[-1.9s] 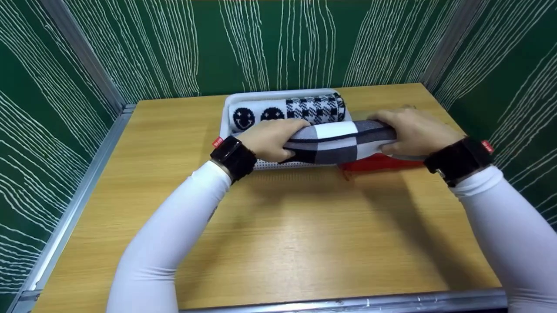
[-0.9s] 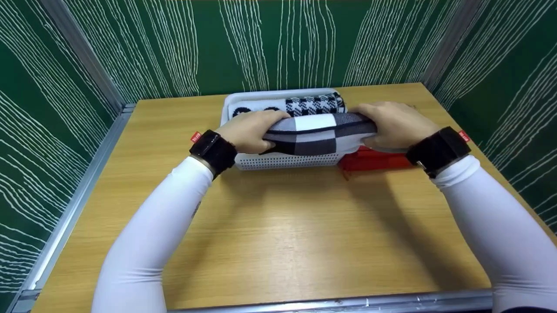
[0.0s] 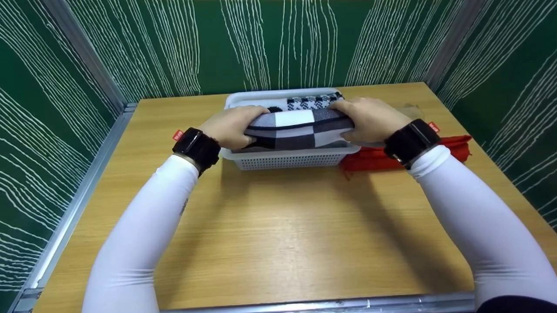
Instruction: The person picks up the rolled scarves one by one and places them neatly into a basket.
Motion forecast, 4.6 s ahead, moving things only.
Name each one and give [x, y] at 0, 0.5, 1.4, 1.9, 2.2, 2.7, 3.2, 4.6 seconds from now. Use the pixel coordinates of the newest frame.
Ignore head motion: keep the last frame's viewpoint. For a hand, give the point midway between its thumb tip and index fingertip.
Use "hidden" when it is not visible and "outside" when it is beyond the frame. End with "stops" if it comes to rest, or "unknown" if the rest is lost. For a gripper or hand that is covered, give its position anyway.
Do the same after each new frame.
black, grey and white checked scarf: [297, 129] [287, 129] [282, 132] [282, 134] [283, 134] [285, 134] stops
left hand: [274, 126] [264, 126] [256, 131] [257, 135] [256, 135] [256, 135] [255, 135] [266, 135]
right hand: [347, 122] [334, 123] [324, 126] [325, 131] [329, 130] [334, 130] stops

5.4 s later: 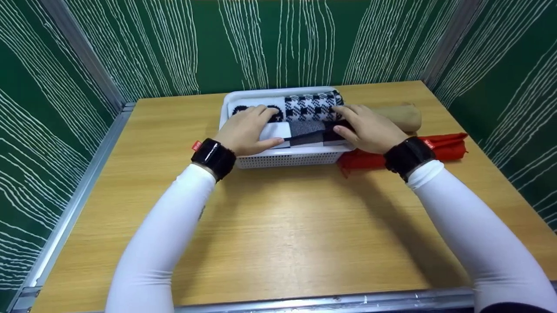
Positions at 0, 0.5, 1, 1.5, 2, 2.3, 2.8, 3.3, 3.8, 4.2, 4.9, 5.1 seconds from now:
left hand: [292, 124] [312, 124] [329, 130] [339, 134] [346, 137] [349, 139] [360, 143] [371, 149] [377, 154] [383, 157] [388, 168] [390, 170]
right hand: [345, 117] [360, 111] [375, 111] [386, 111] [397, 112] [402, 114] [409, 118] [417, 124] [421, 130] [424, 135] [428, 145] [430, 147]

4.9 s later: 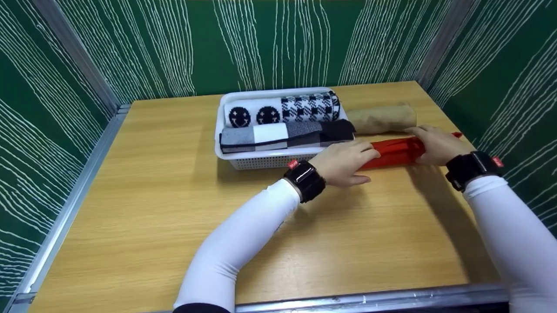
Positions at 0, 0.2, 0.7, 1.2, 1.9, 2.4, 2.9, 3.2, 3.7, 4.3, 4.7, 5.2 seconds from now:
red rolled scarf: [396, 152] [396, 152] [396, 152] [396, 152] [395, 153] [395, 155] [395, 158] stops
right hand: [422, 145] [425, 147] [424, 148] [422, 149] [419, 148] [419, 150] [414, 153] [413, 156] [413, 158] [424, 155] stops

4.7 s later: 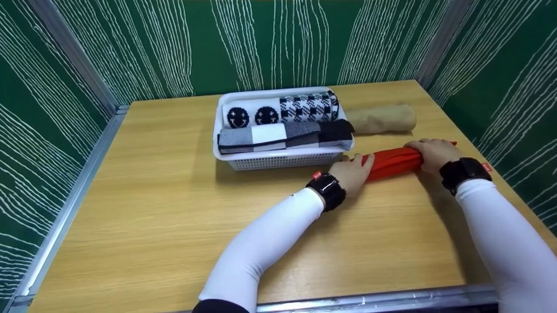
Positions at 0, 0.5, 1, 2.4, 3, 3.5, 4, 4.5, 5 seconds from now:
red rolled scarf: [395, 162] [396, 160] [397, 157] [396, 147] [396, 141] [394, 133] [389, 126] [383, 120] [374, 114]
left hand: [376, 165] [378, 163] [378, 163] [380, 161] [380, 156] [377, 147] [372, 141] [367, 133] [360, 128]
right hand: [426, 155] [428, 153] [427, 149] [431, 134] [428, 125] [426, 118] [424, 112] [422, 107] [416, 101]

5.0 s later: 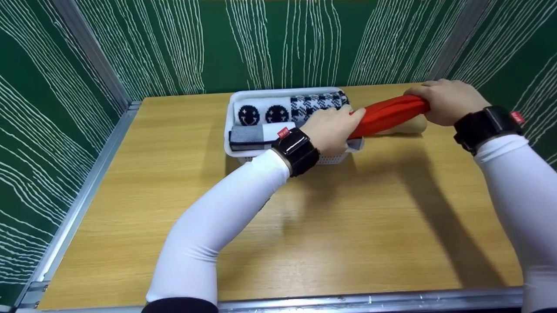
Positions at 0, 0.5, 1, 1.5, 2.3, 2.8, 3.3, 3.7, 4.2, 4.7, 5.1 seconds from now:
red rolled scarf: [386, 115] [378, 109] [365, 106] [351, 104] [335, 101] [325, 101] [316, 102] [309, 102] [303, 103] stops
left hand: [371, 129] [352, 119] [341, 112] [326, 109] [307, 103] [297, 101] [286, 100] [279, 100] [274, 101] stops
right hand: [428, 103] [422, 102] [415, 98] [405, 96] [389, 94] [378, 95] [366, 95] [360, 96] [355, 96] [353, 95] [350, 94]

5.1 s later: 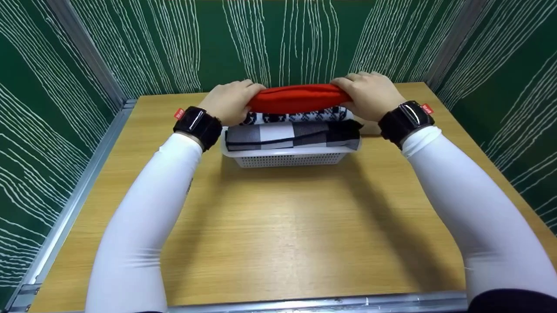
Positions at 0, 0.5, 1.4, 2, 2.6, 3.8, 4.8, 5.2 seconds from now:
red rolled scarf: [298, 99] [296, 97] [290, 107] [290, 110] [292, 111] [293, 113] stops
left hand: [270, 97] [269, 95] [263, 104] [266, 111] [272, 110] unknown
right hand: [348, 93] [344, 92] [333, 103] [334, 108] [334, 111] [330, 111] [342, 102] [354, 97]

